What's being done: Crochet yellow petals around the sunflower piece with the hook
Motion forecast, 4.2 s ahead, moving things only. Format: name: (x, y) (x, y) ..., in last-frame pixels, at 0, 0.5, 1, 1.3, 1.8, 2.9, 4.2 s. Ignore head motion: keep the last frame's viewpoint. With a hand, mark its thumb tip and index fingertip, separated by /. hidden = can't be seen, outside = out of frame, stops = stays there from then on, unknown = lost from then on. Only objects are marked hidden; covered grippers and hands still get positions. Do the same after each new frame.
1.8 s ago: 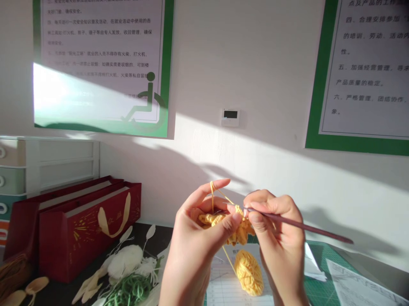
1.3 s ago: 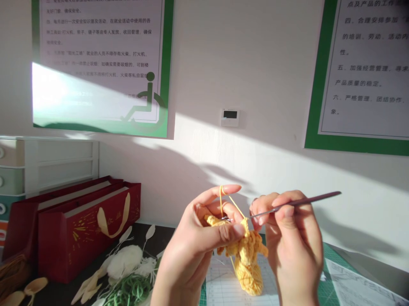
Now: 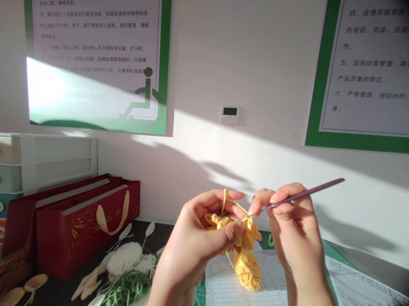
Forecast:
crochet hook with maroon handle: (291, 199) (295, 196) (296, 196) (283, 195) (293, 200) (292, 200) (312, 211)
crocheted sunflower piece: (238, 232) (242, 229) (244, 224) (241, 231) (234, 234) (239, 251) (241, 253)
left hand: (258, 228)/(244, 199) (255, 211)/(242, 189) (256, 217)/(243, 184) (249, 212)/(242, 185) (259, 220)/(239, 185) (244, 222)/(247, 195) (243, 228)/(250, 193)
right hand: (281, 201)/(278, 206) (273, 197)/(273, 199) (278, 194)/(278, 196) (274, 195)/(270, 197) (265, 201)/(264, 206) (276, 204)/(275, 208) (285, 217)/(286, 220)

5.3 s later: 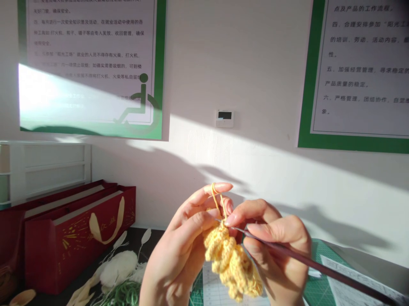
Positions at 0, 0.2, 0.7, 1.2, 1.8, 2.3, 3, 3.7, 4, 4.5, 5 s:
crochet hook with maroon handle: (310, 263) (281, 252) (286, 247) (273, 255) (278, 204) (259, 204) (263, 209) (262, 260) (292, 236) (278, 209) (263, 205)
crocheted sunflower piece: (230, 258) (230, 254) (230, 253) (232, 245) (230, 247) (233, 242) (234, 244) (224, 238) (232, 241) (239, 252) (233, 241)
left hand: (224, 209)/(229, 188) (222, 205)/(227, 185) (224, 207)/(221, 177) (225, 202)/(212, 174) (228, 207)/(226, 180) (238, 218)/(222, 179) (245, 223)/(227, 186) (248, 224)/(224, 187) (249, 227)/(224, 183) (251, 235)/(232, 186) (248, 224)/(230, 187)
right hand: (247, 240)/(256, 240) (234, 237)/(244, 235) (241, 230)/(249, 231) (248, 225)/(250, 219) (271, 200)/(265, 212) (254, 201)/(253, 206) (251, 211)/(251, 216) (240, 233)/(244, 237) (250, 224)/(253, 223) (270, 214)/(264, 216) (248, 205)/(244, 212)

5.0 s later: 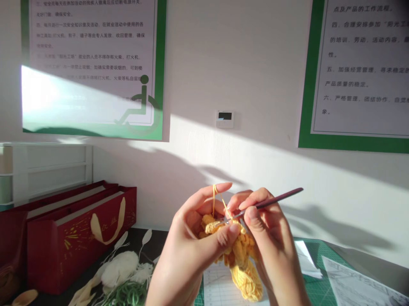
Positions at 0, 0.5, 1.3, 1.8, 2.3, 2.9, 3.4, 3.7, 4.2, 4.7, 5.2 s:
crochet hook with maroon handle: (263, 205) (268, 201) (303, 209) (291, 207) (283, 202) (288, 202) (290, 202) (290, 203) (316, 217) (323, 260) (292, 261)
crocheted sunflower piece: (234, 241) (236, 243) (236, 243) (221, 235) (234, 252) (235, 255) (237, 255) (238, 256) (235, 255) (232, 250) (229, 241)
left hand: (249, 224)/(230, 188) (252, 236)/(233, 191) (255, 236)/(236, 193) (246, 223)/(230, 196) (245, 226)/(240, 200) (242, 224)/(240, 203) (244, 228)/(240, 200) (245, 227)/(242, 202) (239, 224)/(237, 201) (238, 220)/(235, 198) (233, 211)/(228, 187)
right hand: (248, 205)/(245, 213) (260, 202)/(255, 205) (275, 211)/(273, 215) (261, 211)/(259, 215) (268, 206)/(266, 211) (275, 205)/(273, 210) (277, 205)/(273, 210) (283, 206)/(275, 211) (284, 225)/(280, 224) (269, 243)/(266, 237) (250, 235)/(256, 240)

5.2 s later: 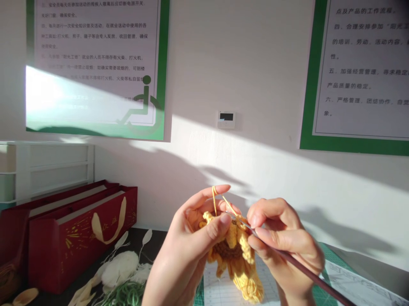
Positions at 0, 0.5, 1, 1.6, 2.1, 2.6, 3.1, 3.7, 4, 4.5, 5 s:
crochet hook with maroon handle: (295, 263) (278, 271) (319, 240) (276, 212) (303, 245) (305, 236) (279, 210) (262, 205) (249, 195) stops
crocheted sunflower piece: (231, 243) (232, 237) (233, 237) (234, 238) (235, 245) (239, 252) (240, 260) (230, 232) (220, 229) (222, 231) (223, 231)
left hand: (235, 213)/(230, 189) (238, 212)/(232, 187) (241, 216)/(230, 186) (244, 229)/(232, 194) (241, 215)/(233, 192) (261, 236)/(238, 199) (258, 246)/(244, 220) (236, 210)/(232, 204) (228, 211)/(225, 206) (227, 202)/(216, 197) (226, 200)/(217, 195)
right hand: (252, 237)/(258, 242) (255, 235)/(261, 237) (269, 224)/(275, 223) (257, 209)/(264, 217) (257, 231)/(264, 231) (268, 231)/(273, 234) (273, 205)/(269, 216) (239, 210)/(239, 209) (228, 218)/(231, 215) (235, 211)/(230, 216) (236, 211)/(234, 217)

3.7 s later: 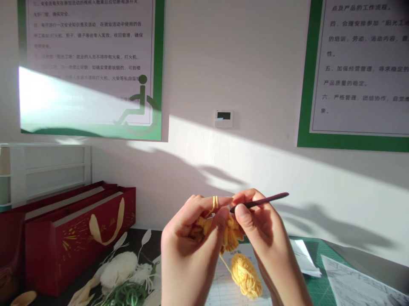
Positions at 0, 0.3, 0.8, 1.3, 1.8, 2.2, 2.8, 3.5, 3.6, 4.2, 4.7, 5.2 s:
crochet hook with maroon handle: (257, 203) (245, 193) (244, 192) (245, 193) (245, 193) (243, 192) (245, 198) (246, 196) (245, 195) (244, 194) (244, 194) (248, 197)
crocheted sunflower piece: (225, 231) (215, 228) (217, 231) (218, 230) (218, 231) (217, 230) (216, 230) (218, 230) stops
left hand: (230, 209)/(227, 203) (222, 210)/(220, 205) (222, 201)/(212, 197) (221, 199)/(212, 194) (222, 199)/(213, 194) (222, 199)/(213, 194) (220, 199)/(211, 195) (222, 200)/(213, 194) (222, 200)/(213, 195) (223, 199)/(214, 195) stops
right hand: (234, 209)/(234, 208) (224, 217)/(227, 214) (230, 210)/(226, 215) (231, 210)/(230, 216) (230, 208)/(227, 214) (227, 209)/(228, 213) (229, 211)/(227, 216) (229, 208)/(229, 211) stops

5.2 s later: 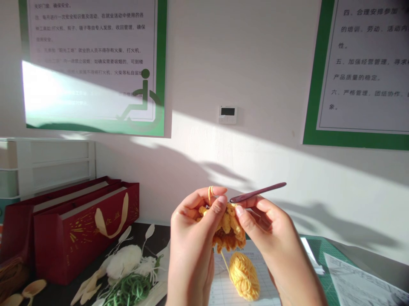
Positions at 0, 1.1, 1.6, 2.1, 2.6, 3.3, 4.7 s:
crochet hook with maroon handle: (256, 193) (260, 196) (261, 196) (264, 198) (267, 202) (269, 205) (290, 204)
crocheted sunflower piece: (228, 227) (228, 229) (228, 229) (229, 230) (230, 231) (231, 231) (244, 223)
left hand: (232, 195)/(223, 192) (234, 195)/(226, 193) (233, 195)/(226, 193) (233, 195)/(228, 193) (235, 197)/(231, 195) (237, 197)/(235, 197) (271, 230)/(252, 200)
right hand: (235, 203)/(234, 208) (235, 204)/(234, 203) (235, 205)/(235, 203) (235, 207)/(236, 202) (236, 207)/(237, 208) (236, 207)/(239, 210) (264, 204)/(264, 204)

